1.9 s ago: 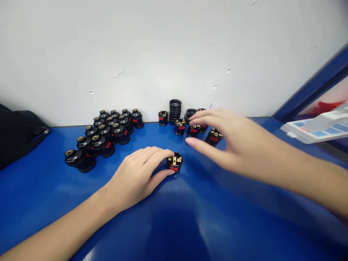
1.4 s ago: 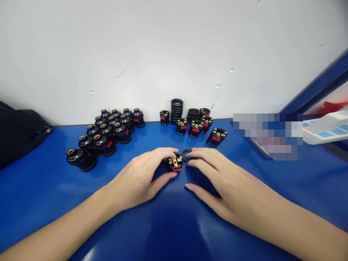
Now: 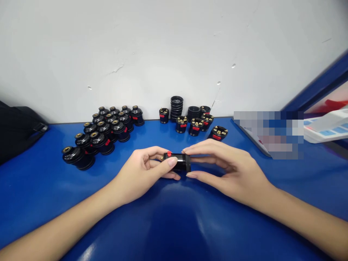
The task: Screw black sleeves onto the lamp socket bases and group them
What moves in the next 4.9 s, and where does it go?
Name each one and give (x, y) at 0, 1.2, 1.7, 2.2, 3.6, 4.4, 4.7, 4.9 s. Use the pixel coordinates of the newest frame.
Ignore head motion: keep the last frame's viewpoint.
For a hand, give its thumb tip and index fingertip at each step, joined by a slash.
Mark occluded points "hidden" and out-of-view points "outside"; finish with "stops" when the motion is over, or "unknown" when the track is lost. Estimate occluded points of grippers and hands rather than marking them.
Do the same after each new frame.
left hand: (184, 158)/(178, 159) (182, 169)/(175, 157) (176, 158)/(176, 156) (178, 151)/(172, 159) (175, 165)/(179, 151) (173, 166)/(176, 144) (170, 167)/(178, 153) (174, 165)/(173, 141)
right hand: (189, 175)/(185, 157) (189, 173)/(184, 155) (188, 173)/(186, 154) (189, 175)/(183, 162) (188, 171)/(186, 154) (188, 172)/(185, 156) (188, 167)/(185, 157) (187, 171)/(184, 156)

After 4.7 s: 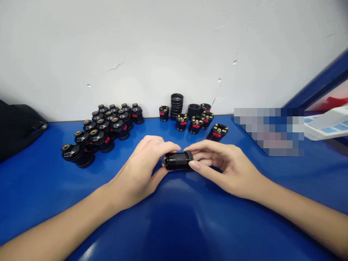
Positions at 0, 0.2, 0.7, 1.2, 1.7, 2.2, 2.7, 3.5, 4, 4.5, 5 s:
left hand: (170, 165)/(179, 150) (174, 162)/(172, 138) (175, 168)/(175, 146) (174, 166)/(174, 150) (175, 165)/(174, 146) (172, 158)/(175, 146) (176, 162)/(172, 139) (173, 161)/(174, 142) (171, 154)/(173, 142) (178, 170)/(174, 140) (173, 167)/(174, 147)

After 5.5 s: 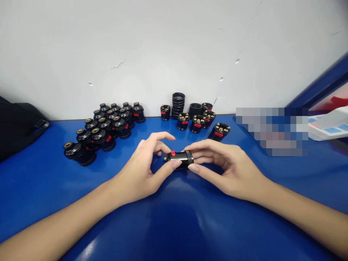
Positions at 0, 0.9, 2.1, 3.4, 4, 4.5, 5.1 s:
black lamp socket base with red switch: (177, 159) (177, 159) (186, 164) (186, 163) (187, 162) (188, 162) (185, 162)
black threaded ring sleeve: (190, 157) (189, 158) (179, 173) (179, 173) (179, 171) (181, 170) (196, 162)
black domed socket cap: (179, 95) (179, 95) (179, 95) (183, 87) (164, 149) (166, 152) (170, 159)
left hand: (177, 161)/(174, 141) (176, 161)/(169, 145) (164, 123)/(166, 116) (174, 92)/(178, 97) (162, 158)/(163, 160) (167, 161)/(167, 150) (177, 170)/(176, 143)
right hand: (187, 167)/(185, 152) (187, 168)/(185, 153) (188, 175)/(182, 161) (188, 174)/(183, 162) (189, 173)/(182, 161) (189, 171)/(183, 156) (192, 167)/(185, 155)

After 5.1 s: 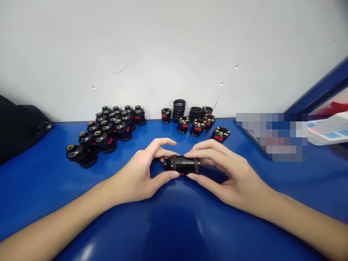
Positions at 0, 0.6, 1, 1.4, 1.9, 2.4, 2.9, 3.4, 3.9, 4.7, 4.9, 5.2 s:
black lamp socket base with red switch: (185, 165) (186, 167) (186, 167) (186, 163) (187, 161) (187, 161) (187, 162) (186, 162) (185, 167) (151, 135) (144, 128) (143, 125)
black threaded ring sleeve: (196, 166) (197, 170) (196, 166) (196, 162) (197, 160) (196, 160) (197, 162) (196, 161) (188, 168) hidden hidden hidden
black domed socket cap: (170, 163) (174, 168) (173, 167) (170, 161) (171, 159) (171, 161) (172, 160) (172, 161) (176, 161) (149, 127) (143, 123) (142, 118)
left hand: (177, 174)/(177, 146) (178, 158)/(180, 166) (178, 158)/(179, 161) (178, 169)/(179, 156) (179, 168)/(178, 143) (174, 169)/(177, 144) (180, 172)/(178, 154) (178, 171)/(179, 154) (178, 172)/(181, 153) (160, 150)/(162, 138) (161, 150)/(159, 140) (160, 151)/(158, 139)
right hand: (193, 171)/(185, 159) (192, 173)/(188, 163) (188, 179)/(185, 161) (190, 174)/(186, 156) (189, 171)/(188, 155) (189, 169)/(187, 156) (189, 172)/(188, 157) (187, 170)/(186, 158) (186, 173)/(179, 162) stops

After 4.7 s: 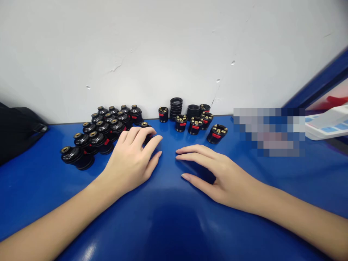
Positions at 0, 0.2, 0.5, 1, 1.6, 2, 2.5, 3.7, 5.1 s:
black lamp socket base with red switch: (146, 135) (140, 127) (138, 124) (135, 125) stops
black domed socket cap: (145, 126) (139, 122) (137, 118) (133, 118) stops
black lamp socket base with red switch: (217, 133) (217, 133) (217, 133) (217, 133) (213, 137) (201, 142) (173, 153) (173, 162) (172, 161)
black threaded ring sleeve: (193, 107) (193, 107) (193, 107) (193, 107) (193, 107) (193, 107) (193, 107) (193, 107) (188, 145)
left hand: (157, 149)/(159, 137) (158, 150)/(157, 139) (157, 151)/(155, 138) (157, 150)/(153, 138) (157, 151)/(154, 138) (158, 151)/(158, 139) (169, 163)/(172, 143) (172, 170)/(174, 153) (171, 171)/(175, 154)
right hand: (185, 173)/(175, 161) (185, 172)/(175, 161) (185, 172)/(174, 162) (189, 166)/(178, 157) (196, 150)/(200, 127) (192, 157)/(190, 135) (187, 173)/(180, 141) (199, 132)/(193, 117) (188, 179)/(184, 155)

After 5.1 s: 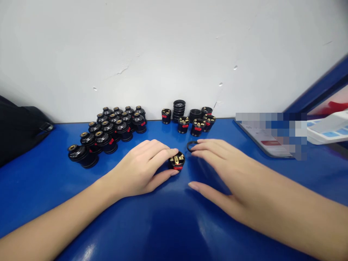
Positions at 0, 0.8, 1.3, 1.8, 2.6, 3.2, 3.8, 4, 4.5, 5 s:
black threaded ring sleeve: (192, 146) (193, 155) (194, 155) (192, 160) (190, 158) (191, 159) (193, 157) (192, 158) stops
left hand: (175, 171)/(178, 154) (172, 169)/(190, 154) (178, 163)/(178, 148) (185, 153)/(179, 159) (184, 161)/(175, 156) (178, 156)/(174, 156) (181, 170)/(177, 141) (174, 158)/(173, 142) (177, 171)/(181, 146) (177, 169)/(177, 150)
right hand: (192, 179)/(187, 155) (194, 161)/(186, 152) (193, 166)/(191, 148) (196, 165)/(189, 160) (193, 169)/(186, 152) (190, 169)/(187, 152) (191, 166)/(188, 151) (191, 168)/(187, 152) (190, 170)/(187, 157) (191, 169)/(188, 156)

